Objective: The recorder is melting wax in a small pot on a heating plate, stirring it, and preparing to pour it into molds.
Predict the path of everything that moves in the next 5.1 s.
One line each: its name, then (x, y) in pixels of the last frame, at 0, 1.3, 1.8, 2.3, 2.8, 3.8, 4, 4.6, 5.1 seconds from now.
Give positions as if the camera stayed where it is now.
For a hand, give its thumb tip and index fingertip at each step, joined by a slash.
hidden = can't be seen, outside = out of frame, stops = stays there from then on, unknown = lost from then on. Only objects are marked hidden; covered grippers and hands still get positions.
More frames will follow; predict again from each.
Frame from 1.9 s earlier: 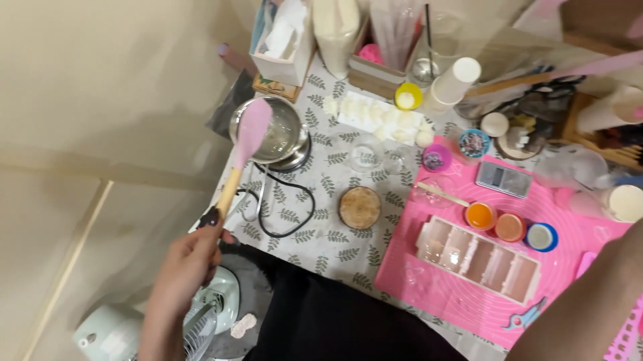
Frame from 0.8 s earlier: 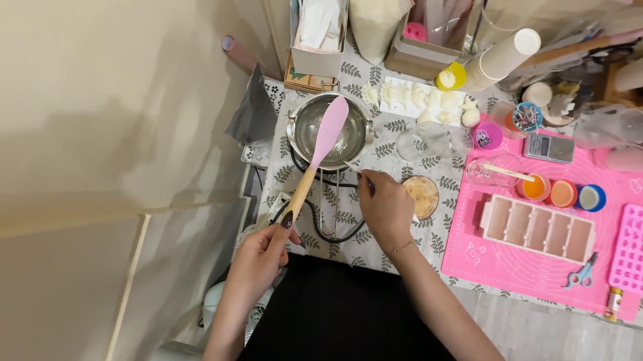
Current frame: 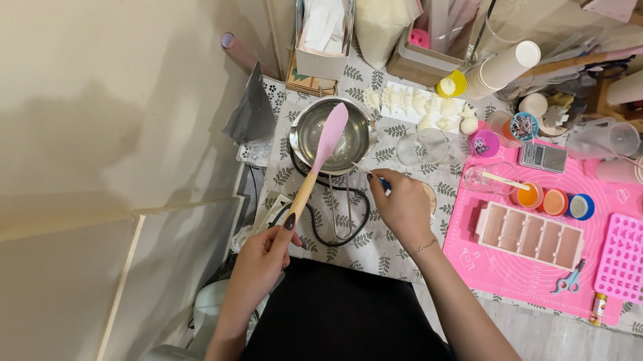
pink silicone spatula with wooden handle: (313, 172) (304, 178) (306, 177) (313, 175) (302, 176) (315, 184) (313, 184) (307, 186) (302, 187)
small blue-handled palette knife: (374, 175) (362, 141) (365, 141) (350, 149) (353, 139) (352, 128) (362, 118) (360, 136) (367, 122)
left hand: (290, 225)/(298, 247) (277, 232)/(294, 243) (273, 231)/(293, 243) (283, 229)/(301, 242) (275, 230)/(294, 243) (289, 237)/(300, 243) (288, 235)/(300, 245) (284, 239)/(296, 246) (278, 239)/(294, 248)
right hand: (373, 179)/(373, 174) (363, 143)/(362, 140) (364, 142)/(363, 137) (348, 149)/(349, 146) (353, 141)/(353, 140) (351, 128)/(352, 132) (362, 121)/(363, 122) (356, 135)/(355, 135) (365, 124)/(365, 125)

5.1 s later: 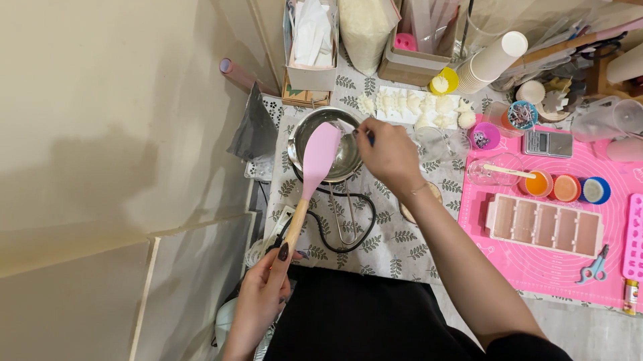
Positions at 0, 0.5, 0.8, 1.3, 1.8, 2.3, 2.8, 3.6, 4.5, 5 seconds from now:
pink silicone spatula with wooden handle: (304, 200) (305, 199) (311, 199) (313, 203) (305, 202) (321, 198) (311, 199) (315, 201) stops
small blue-handled palette knife: (362, 132) (362, 140) (353, 154) (363, 131) (383, 168) (368, 171) (377, 141) (372, 143) (366, 146) (356, 136)
left hand: (284, 253)/(301, 260) (282, 253)/(301, 260) (288, 254)/(305, 256) (292, 257)/(306, 257) (290, 254)/(281, 244) (300, 257)/(293, 241) (292, 257)/(281, 239) (293, 258)/(285, 241) stops
right hand: (359, 134)/(359, 135) (359, 142)/(359, 141) (352, 156)/(353, 154) (363, 134)/(363, 133) (381, 172)/(381, 167) (367, 174)/(366, 169) (375, 144)/(373, 140) (373, 147)/(373, 143) (367, 149)/(368, 147) (356, 138)/(359, 138)

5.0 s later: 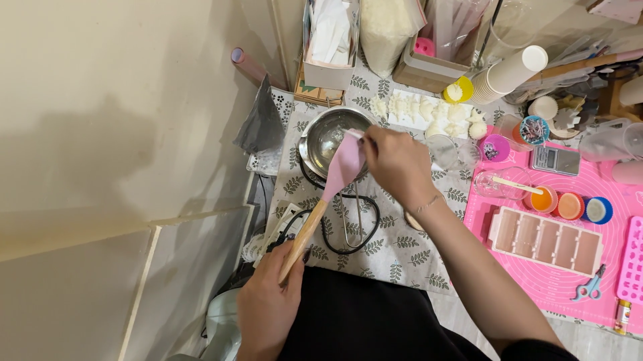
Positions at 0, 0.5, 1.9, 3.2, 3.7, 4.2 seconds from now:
pink silicone spatula with wooden handle: (323, 203) (322, 201) (324, 209) (309, 207) stops
small blue-handled palette knife: (366, 139) (368, 152) (394, 155) (385, 140) stops
left hand: (298, 260)/(291, 243) (295, 259)/(287, 244) (294, 259)/(313, 269) (278, 261)/(299, 272) (289, 261)/(297, 253) (291, 257)/(307, 253)
right hand: (365, 141)/(368, 142) (370, 149)/(371, 149) (392, 159)/(391, 155) (385, 144)/(386, 141) stops

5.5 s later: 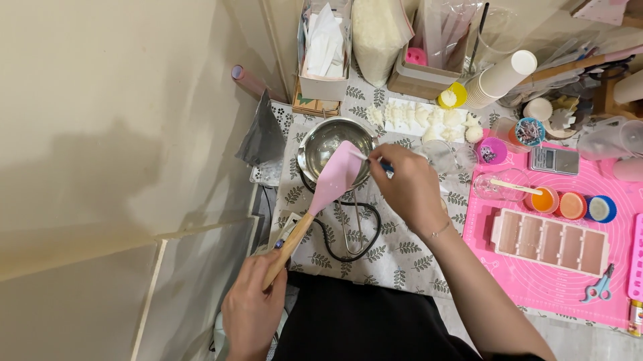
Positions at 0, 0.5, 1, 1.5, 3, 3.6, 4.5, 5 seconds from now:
pink silicone spatula with wooden handle: (309, 215) (309, 216) (309, 215) (300, 210) (317, 204) (319, 216) (266, 219) (330, 208)
small blue-handled palette knife: (375, 160) (371, 154) (378, 153) (383, 161) (355, 186) (357, 152) (382, 158) (501, 207)
left hand: (282, 269)/(274, 252) (283, 268)/(276, 254) (282, 267)/(275, 255) (284, 266)/(291, 256) (301, 254)/(311, 248) (297, 265)/(299, 256) (258, 276)/(269, 266) (321, 272)/(330, 266)
right hand: (373, 161)/(373, 157) (371, 154)/(371, 149) (377, 154)/(376, 149) (380, 163)/(379, 157) (352, 188)/(354, 185) (357, 155)/(358, 150) (384, 159)/(379, 160) (503, 216)/(497, 206)

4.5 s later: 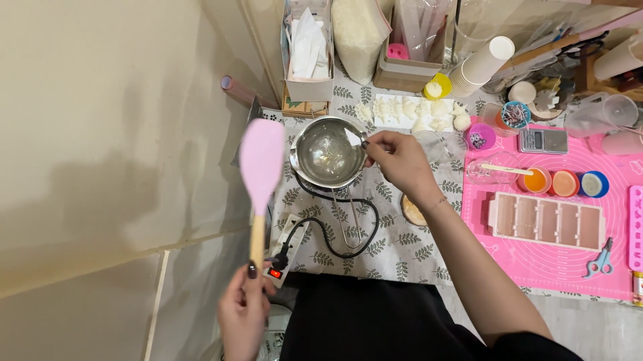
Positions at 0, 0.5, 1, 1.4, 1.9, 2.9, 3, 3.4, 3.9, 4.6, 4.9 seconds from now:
pink silicone spatula with wooden handle: (259, 217) (317, 200) (339, 195) (389, 191) (505, 71) (620, 17) (609, 20) outside (526, 29) (559, 14) (559, 14)
small blue-handled palette knife: (367, 145) (488, 182) (456, 206) (510, 192) (606, 230) outside outside outside (641, 232) (534, 173) (441, 130)
small steel melting pot with wire handle: (329, 151) (329, 151) (329, 151) (329, 151) (329, 151) (329, 151) (329, 151) (329, 151) (329, 151) (329, 151) (352, 148)
left hand: (257, 272)/(268, 262) (316, 262)/(325, 256) (336, 261)/(363, 266) (404, 260)/(400, 239) (509, 90)/(510, 70) (628, 22)/(600, 26) (608, 74)/(596, 62) (612, 21)/(609, 6) (560, 34)/(551, 31) (430, 214)/(402, 218) (391, 205)/(371, 206)
right hand: (369, 146)/(364, 148) (490, 190)/(484, 181) (470, 211)/(458, 204) (520, 199)/(506, 193) (617, 237)/(604, 229) outside outside outside outside/(638, 231) (540, 176)/(533, 168) (445, 135)/(441, 130)

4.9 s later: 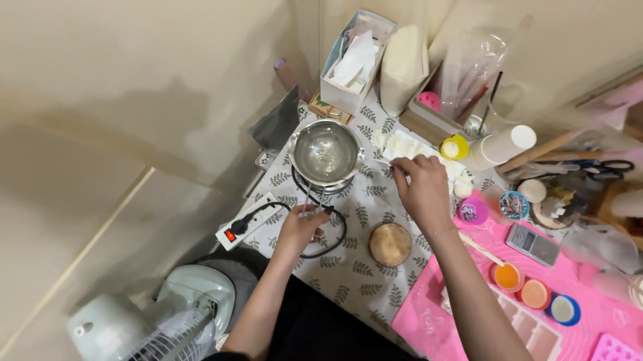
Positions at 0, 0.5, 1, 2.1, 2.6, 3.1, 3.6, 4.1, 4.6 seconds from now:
small blue-handled palette knife: (396, 166) (364, 168) (344, 178) (336, 173) (333, 177) (349, 168) (343, 171) (351, 165) (358, 160)
left hand: (326, 216)/(312, 211) (296, 199)/(314, 212) (297, 198)/(316, 212) (298, 198)/(320, 214) (302, 204)/(322, 217) (301, 204)/(319, 217) (300, 204)/(318, 216) (292, 202)/(310, 215) (292, 200)/(309, 214)
right hand: (397, 173)/(396, 166) (366, 171)/(366, 167) (344, 180)/(346, 179) (336, 173)/(338, 171) (335, 179)/(336, 179) (348, 174)/(349, 174) (346, 173)/(347, 171) (352, 169)/(353, 167) (360, 166)/(360, 163)

